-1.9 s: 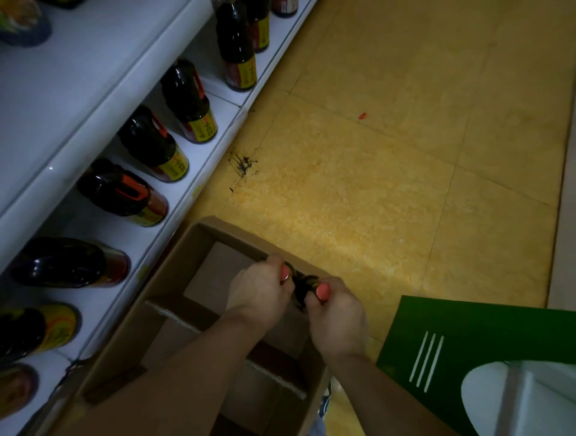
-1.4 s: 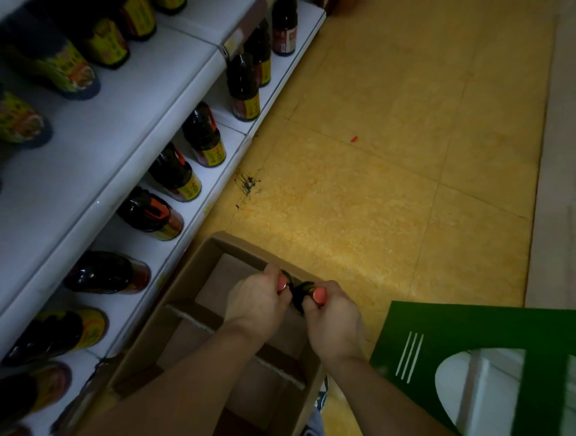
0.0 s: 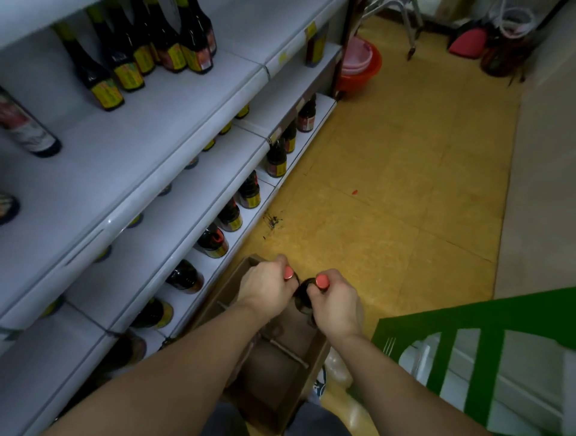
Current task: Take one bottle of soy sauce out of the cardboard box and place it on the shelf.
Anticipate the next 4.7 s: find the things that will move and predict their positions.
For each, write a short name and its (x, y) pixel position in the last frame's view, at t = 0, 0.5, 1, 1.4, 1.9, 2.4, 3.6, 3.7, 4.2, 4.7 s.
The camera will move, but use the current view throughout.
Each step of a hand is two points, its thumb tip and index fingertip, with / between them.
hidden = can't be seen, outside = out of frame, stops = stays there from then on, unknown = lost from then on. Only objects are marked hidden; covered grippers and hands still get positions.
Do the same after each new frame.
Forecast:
dark soy sauce bottle with red cap and red label: (290, 283) (281, 286) (263, 276) (241, 262) (177, 237) (57, 199) outside outside hidden hidden
dark soy sauce bottle with red cap and red label: (309, 292) (304, 283) (294, 278) (280, 266) (234, 229) (136, 177) outside outside hidden hidden
left hand: (294, 275)/(284, 273) (284, 267)/(275, 264) (273, 244)/(258, 247) (246, 218)/(232, 218) (179, 161)/(155, 166) (34, 79)/outside unknown
right hand: (314, 283)/(317, 282) (307, 270)/(313, 269) (297, 246)/(306, 253) (282, 221)/(294, 231) (223, 154)/(247, 165) (89, 49)/(142, 70) unknown

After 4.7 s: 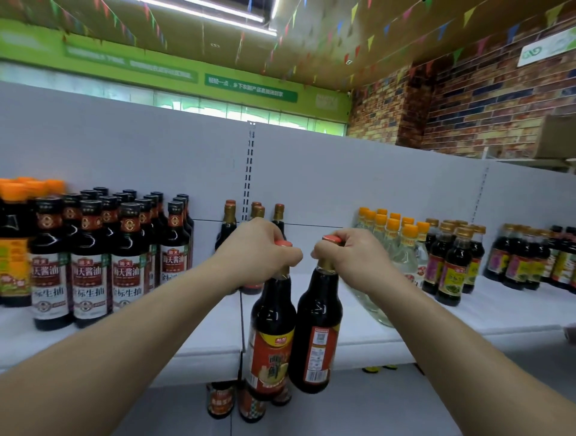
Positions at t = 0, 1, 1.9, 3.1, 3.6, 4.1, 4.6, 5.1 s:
dark soy sauce bottle with red cap and red label: (271, 331) (257, 284) (256, 281) stops
dark soy sauce bottle with red cap and red label: (317, 325) (290, 279) (286, 277) (292, 273) (290, 269) (288, 266) (288, 262) (286, 258)
left hand: (295, 251)/(282, 261) (274, 227)/(263, 235) (275, 234)/(268, 237) (277, 234)/(274, 235) stops
right hand: (315, 247)/(319, 255) (289, 227)/(296, 235) (287, 246)/(291, 245) (287, 241)/(297, 238) (286, 235)/(295, 234) (283, 233)/(291, 233) (283, 230)/(291, 229) (280, 227)/(289, 227)

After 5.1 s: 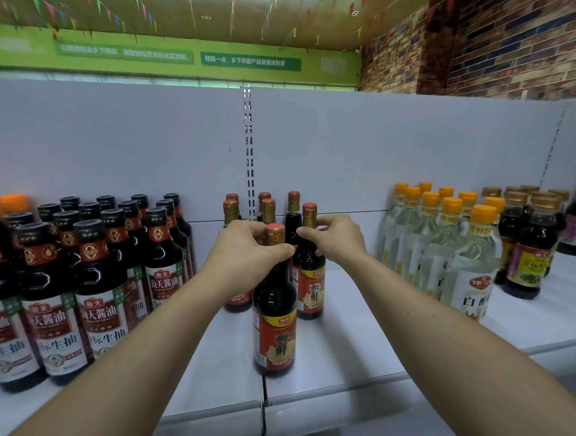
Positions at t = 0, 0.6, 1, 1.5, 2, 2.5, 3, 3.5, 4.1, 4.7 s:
dark soy sauce bottle with red cap and red label: (275, 309) (276, 306) (273, 305) (270, 305) (269, 310) (263, 317) (264, 314) (246, 309) (222, 302) (222, 284)
dark soy sauce bottle with red cap and red label: (309, 267) (304, 261) (302, 257) (302, 257) (299, 249) stops
left hand: (295, 242)/(291, 242) (294, 242)/(290, 241) (294, 244)/(290, 241) (293, 243)/(288, 243) (293, 245)/(288, 240) (284, 255)/(283, 247) (258, 299)/(257, 281) (235, 306)/(236, 293) (214, 299)/(216, 293) (214, 277)/(216, 276)
right hand: (297, 225)/(308, 222) (291, 220)/(303, 220) (290, 218)/(301, 218) (285, 218)/(298, 220) (311, 264)/(310, 268) (296, 296)/(292, 287) (287, 300)/(288, 290) (270, 298)/(272, 286) (246, 290)/(249, 284) (242, 274)/(246, 272)

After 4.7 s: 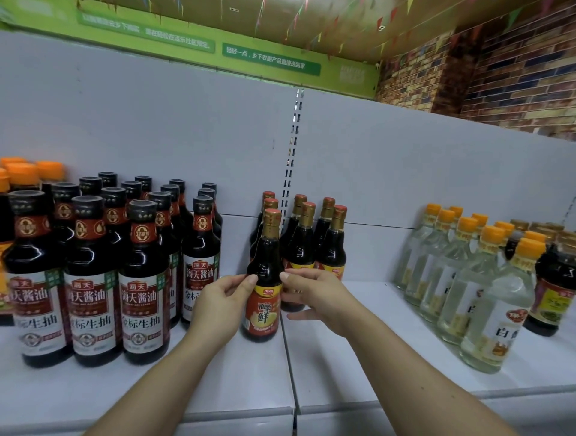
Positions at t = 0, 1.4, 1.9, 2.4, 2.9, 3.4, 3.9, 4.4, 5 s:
dark soy sauce bottle with red cap and red label: (264, 283) (276, 285) (276, 285) hidden hidden hidden hidden hidden hidden
left hand: (252, 274)/(250, 273) (413, 359)/(412, 358) outside outside outside outside outside outside outside
right hand: (280, 275)/(280, 273) (471, 357)/(464, 357) outside outside outside outside outside outside outside

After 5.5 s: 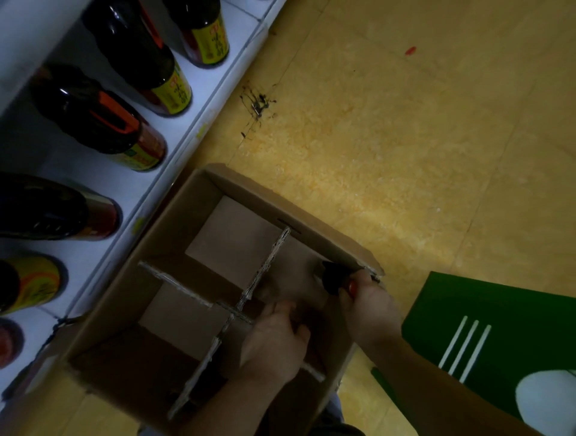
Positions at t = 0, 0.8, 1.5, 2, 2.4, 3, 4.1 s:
dark soy sauce bottle with red cap and red label: (336, 279) (351, 301) outside hidden hidden hidden hidden
left hand: (305, 318)/(296, 297) (310, 338)/(295, 296) outside/(256, 380) unknown
right hand: (342, 287)/(349, 277) (371, 316)/(384, 295) unknown

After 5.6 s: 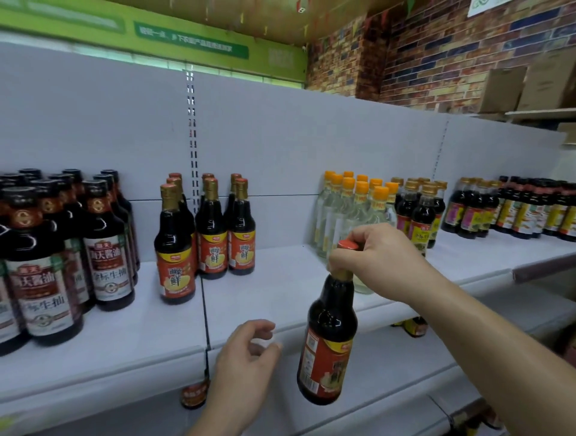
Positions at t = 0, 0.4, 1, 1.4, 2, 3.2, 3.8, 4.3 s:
dark soy sauce bottle with red cap and red label: (328, 333) (293, 305) (236, 270) (224, 266) (223, 263) (225, 257) (220, 248) (218, 244)
left hand: (276, 340)/(275, 327) (239, 327)/(236, 316) (200, 315)/(197, 305) (190, 309)/(186, 299) (186, 302)/(183, 292) (174, 301)/(172, 292) (176, 288)/(162, 275) (186, 276)/(157, 262)
right hand: (330, 258)/(344, 270) (290, 229)/(300, 238) (233, 204)/(242, 211) (220, 208)/(230, 219) (216, 222)/(235, 220) (221, 286)/(239, 256) (214, 276)/(231, 248) (212, 272)/(226, 247)

